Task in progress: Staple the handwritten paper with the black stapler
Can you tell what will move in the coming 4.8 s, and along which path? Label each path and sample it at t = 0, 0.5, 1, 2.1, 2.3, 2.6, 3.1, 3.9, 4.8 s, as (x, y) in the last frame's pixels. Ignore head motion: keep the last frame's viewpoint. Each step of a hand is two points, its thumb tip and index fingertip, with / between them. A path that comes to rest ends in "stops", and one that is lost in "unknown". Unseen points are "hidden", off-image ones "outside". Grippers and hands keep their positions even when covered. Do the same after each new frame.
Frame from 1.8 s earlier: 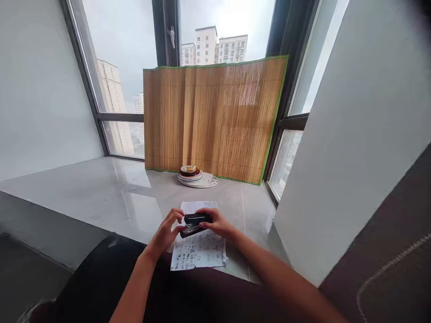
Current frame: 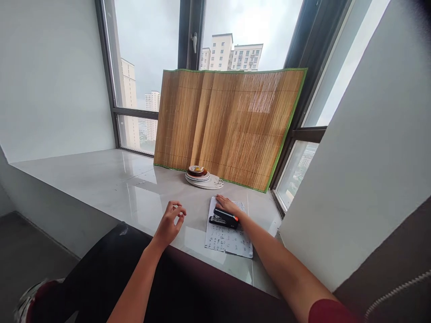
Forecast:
black stapler: (224, 219) (224, 219) (224, 219) (210, 211) (205, 215) stops
left hand: (182, 216)/(185, 217) (179, 215)/(182, 216) (183, 220)/(187, 219) (186, 232)/(189, 216) stops
right hand: (216, 205)/(213, 199) (180, 205)/(178, 197) (200, 211)/(196, 205) (208, 214)/(208, 206) (205, 218)/(204, 209) (219, 201)/(223, 214) (221, 200)/(224, 215) (220, 205)/(227, 214) (219, 206)/(226, 215)

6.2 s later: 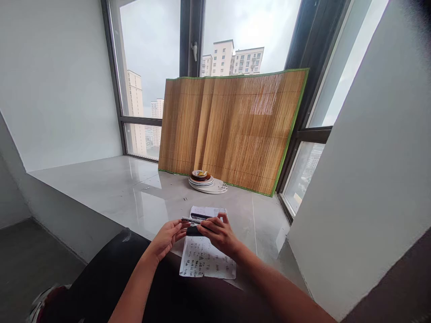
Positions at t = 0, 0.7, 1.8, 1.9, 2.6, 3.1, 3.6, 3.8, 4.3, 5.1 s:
black stapler: (197, 224) (198, 223) (204, 223) (210, 221) (210, 221) (210, 221) (210, 221) (210, 221) (210, 221) (213, 219)
left hand: (186, 223)/(190, 221) (184, 223)/(190, 221) (188, 227)/(189, 220) (190, 228)/(190, 220) (188, 224)/(192, 218) (187, 224)/(192, 219) (182, 219)/(183, 217) (182, 219)/(184, 218) (179, 198)/(182, 196) (178, 205)/(182, 206)
right hand: (206, 229)/(197, 229) (204, 230)/(197, 229) (200, 229)/(198, 220) (194, 246)/(189, 233) (196, 244)/(190, 237) (198, 238)/(190, 230) (228, 212)/(231, 204) (227, 214)/(230, 208) (219, 208)/(219, 216) (207, 224)/(206, 214)

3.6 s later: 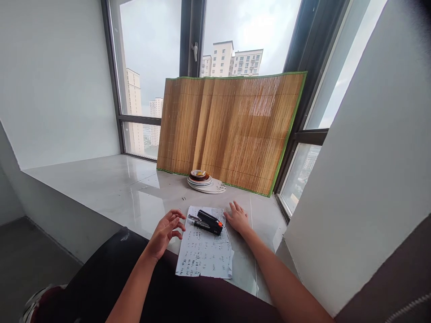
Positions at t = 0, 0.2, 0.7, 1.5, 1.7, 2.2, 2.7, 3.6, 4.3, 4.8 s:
small strip of staples: (183, 198) (183, 198) (183, 198) (180, 202) (180, 201) (189, 211) (189, 211) hidden hidden hidden
left hand: (180, 218)/(182, 215) (181, 218)/(182, 217) (177, 197)/(181, 195) (176, 204)/(180, 205) (178, 201)/(179, 200) (188, 210)/(188, 210) (187, 215)/(187, 208) (192, 225)/(192, 219) stops
right hand: (226, 212)/(229, 204) (225, 213)/(228, 208) (217, 208)/(217, 216) (205, 224)/(204, 213) (206, 225)/(204, 213) (206, 226)/(203, 214) (207, 226)/(204, 215) (205, 229)/(201, 219) (206, 229)/(203, 217) (207, 228)/(204, 217)

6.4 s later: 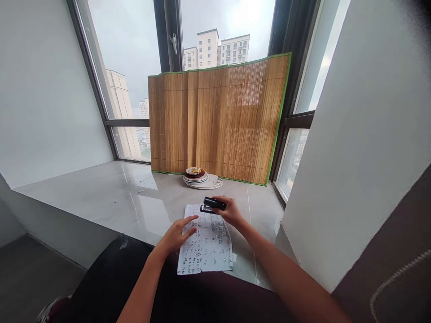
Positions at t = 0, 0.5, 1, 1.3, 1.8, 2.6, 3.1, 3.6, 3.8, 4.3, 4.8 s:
black stapler: (213, 206) (229, 210) (223, 217) (214, 220) (213, 222) (212, 224) (218, 200) (203, 215) (222, 216) stops
handwritten paper: (205, 240) (199, 226) (196, 224) (196, 224) (195, 226) (194, 226) (195, 228) (206, 245) stops
left hand: (196, 228)/(199, 216) (191, 230)/(201, 227) (201, 238)/(211, 228) (200, 243)/(213, 233) (201, 244)/(214, 233) (200, 245)/(214, 235) (200, 244)/(213, 237) (182, 230)/(184, 234) (185, 230)/(187, 236) (184, 230)/(186, 235) (178, 227)/(180, 233)
right hand: (211, 210)/(210, 199) (230, 213)/(224, 204) (221, 223)/(216, 217) (207, 217)/(207, 221) (206, 218)/(205, 222) (204, 223)/(209, 226) (218, 205)/(220, 204) (205, 219)/(206, 216) (223, 222)/(225, 218) (215, 205)/(214, 200) (184, 205)/(185, 197)

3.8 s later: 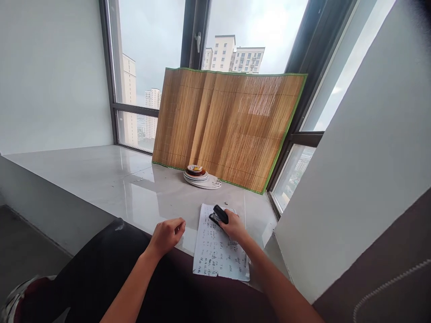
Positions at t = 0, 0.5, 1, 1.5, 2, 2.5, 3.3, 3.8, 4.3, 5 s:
black stapler: (219, 216) (217, 215) (217, 215) (217, 215) (210, 217) (205, 218) (204, 218) (203, 214) (197, 221) (206, 216)
left hand: (184, 224)/(185, 229) (183, 223)/(183, 228) (178, 220)/(178, 226) (188, 229)/(191, 229) (189, 232)/(192, 230) (188, 231)/(190, 224) (188, 231)/(186, 214) (186, 221)/(177, 207) (180, 218)/(184, 215) (182, 213)/(183, 217)
right hand: (219, 222)/(221, 218) (213, 205)/(211, 200) (182, 200)/(184, 193) (211, 205)/(208, 199) (213, 223)/(211, 212) (213, 210)/(211, 208) (217, 208)/(220, 219) (206, 218)/(206, 214) (205, 224)/(195, 225) (207, 221)/(207, 213)

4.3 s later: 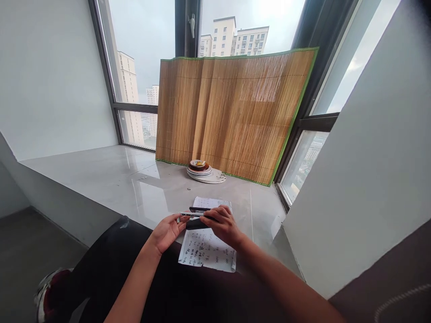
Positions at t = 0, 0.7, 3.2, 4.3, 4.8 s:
black stapler: (199, 218) (209, 212) (213, 211) (226, 207) (220, 209)
left hand: (183, 215)/(187, 211) (185, 210)/(187, 213) (147, 298)/(162, 287) (183, 194)/(189, 191) (183, 191)/(185, 192)
right hand: (209, 220)/(198, 221) (211, 216)/(211, 208) (231, 199)/(230, 192) (211, 207)/(208, 201) (209, 214)/(206, 206)

